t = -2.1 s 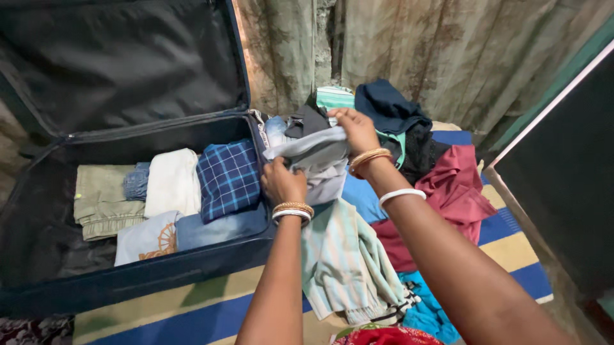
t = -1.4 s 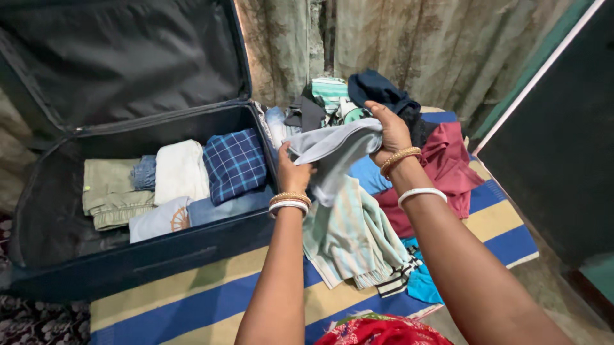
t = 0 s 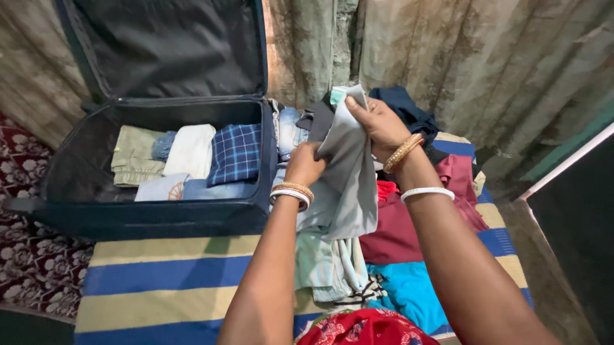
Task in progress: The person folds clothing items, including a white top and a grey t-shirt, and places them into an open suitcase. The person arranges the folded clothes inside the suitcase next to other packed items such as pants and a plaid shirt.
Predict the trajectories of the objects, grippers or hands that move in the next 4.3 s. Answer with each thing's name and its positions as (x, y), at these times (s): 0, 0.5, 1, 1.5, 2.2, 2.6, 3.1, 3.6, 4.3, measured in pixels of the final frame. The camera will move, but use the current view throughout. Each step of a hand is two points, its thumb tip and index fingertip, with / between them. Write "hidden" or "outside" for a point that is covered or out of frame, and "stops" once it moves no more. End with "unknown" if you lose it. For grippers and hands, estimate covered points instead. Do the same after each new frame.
light grey t-shirt with logo: (345, 172) (340, 173) (340, 151) (331, 166) (334, 156) (324, 153) (318, 172) (312, 173) (288, 157)
left hand: (323, 158)/(325, 145) (326, 98)/(319, 97) (316, 145)/(310, 136) (331, 91)/(328, 89) (326, 124)/(313, 102) (289, 99)/(281, 102) (301, 106)/(302, 117) (304, 116)/(313, 109) (257, 79)/(272, 74)
right hand: (350, 99)/(344, 111) (343, 116)/(332, 109) (369, 75)/(361, 79) (321, 120)/(321, 101) (342, 84)/(339, 80) (356, 92)/(353, 89) (311, 106)/(302, 104) (323, 91)/(312, 89) (322, 143)/(330, 141)

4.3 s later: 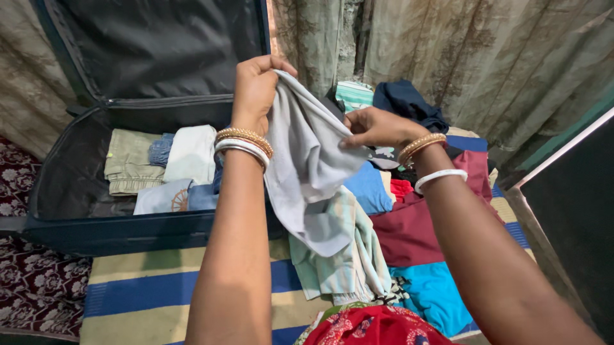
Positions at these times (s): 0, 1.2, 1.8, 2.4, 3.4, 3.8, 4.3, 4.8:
light grey t-shirt with logo: (309, 161) (312, 118) (333, 134) (362, 132) (367, 122) (349, 147) (329, 138) (350, 147)
left hand: (275, 80)/(292, 74) (226, 23)/(226, 11) (340, 65)/(335, 62) (313, 63)/(315, 68) (316, 121)/(309, 121) (341, 93)/(337, 83) (262, 66)/(259, 64) (342, 86)/(337, 96)
right hand: (343, 145)/(349, 142) (374, 76)/(373, 78) (345, 115)/(347, 106) (402, 80)/(415, 58) (390, 45)/(381, 55) (337, 89)/(336, 88) (372, 119)/(378, 120) (351, 115)/(353, 101)

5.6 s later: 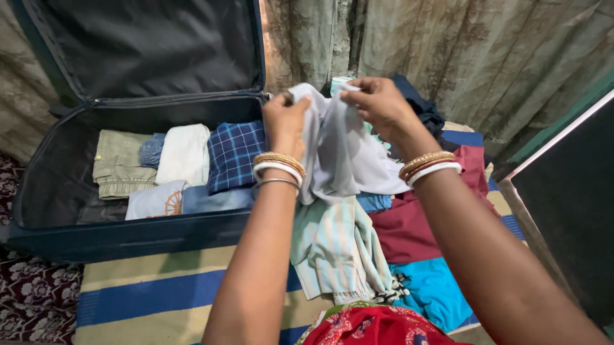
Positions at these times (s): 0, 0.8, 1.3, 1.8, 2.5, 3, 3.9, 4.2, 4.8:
light grey t-shirt with logo: (341, 149) (344, 142) (352, 117) (322, 111) (351, 125) (345, 127) (356, 170) (348, 172) (356, 160)
left hand: (309, 97)/(303, 96) (334, 80)/(332, 70) (309, 107)/(295, 87) (284, 20)/(270, 13) (308, 34)/(316, 48) (345, 11)/(338, 5) (370, 106)/(373, 94) (358, 102)/(358, 107) (346, 128)/(338, 121)
right hand: (342, 93)/(343, 91) (343, 86)/(337, 78) (389, 31)/(385, 19) (369, 57)/(368, 49) (383, 20)/(377, 26) (363, 32)/(352, 19) (366, 102)/(336, 94) (358, 140)/(342, 113) (343, 114)/(333, 87)

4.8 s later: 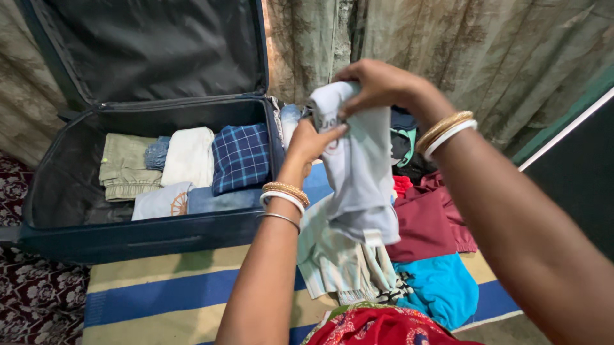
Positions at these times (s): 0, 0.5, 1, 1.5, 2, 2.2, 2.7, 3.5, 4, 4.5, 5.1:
light grey t-shirt with logo: (357, 161) (306, 106) (335, 119) (333, 121) (364, 111) (363, 119) (350, 117) (290, 136) (281, 143) (285, 122) (278, 154)
left hand: (348, 129)/(339, 122) (284, 92)/(291, 94) (321, 114)/(331, 122) (324, 116)/(328, 116) (331, 121)/(323, 139) (324, 129)/(315, 143) (313, 115)/(338, 124) (281, 119)/(280, 118) (274, 129)/(280, 126) (266, 106)/(274, 105) (265, 135)/(276, 138)
right hand: (344, 115)/(335, 88) (348, 105)/(344, 112) (370, 108)/(350, 105) (363, 108)/(350, 106) (375, 107)/(378, 99) (378, 108)/(381, 101) (360, 110)/(365, 99) (294, 119)/(318, 89) (283, 137)/(303, 111) (326, 135)/(340, 148) (292, 136)/(280, 142)

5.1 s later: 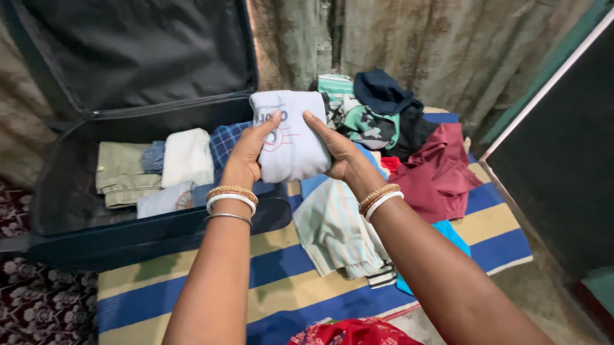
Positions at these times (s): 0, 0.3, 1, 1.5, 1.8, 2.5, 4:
light grey t-shirt with logo: (291, 134) (226, 140) (87, 160) (89, 170) (98, 183) (106, 205) (104, 209)
left hand: (278, 116)/(286, 120) (212, 118)/(227, 121) (75, 138)/(100, 148) (79, 153)/(99, 160) (87, 164)/(101, 167) (96, 194)/(91, 198) (94, 147)/(98, 149)
right hand: (306, 114)/(291, 123) (240, 120)/(234, 129) (85, 154)/(103, 159) (81, 167)/(97, 169) (92, 177)/(109, 180) (91, 205)/(128, 198) (108, 155)/(134, 144)

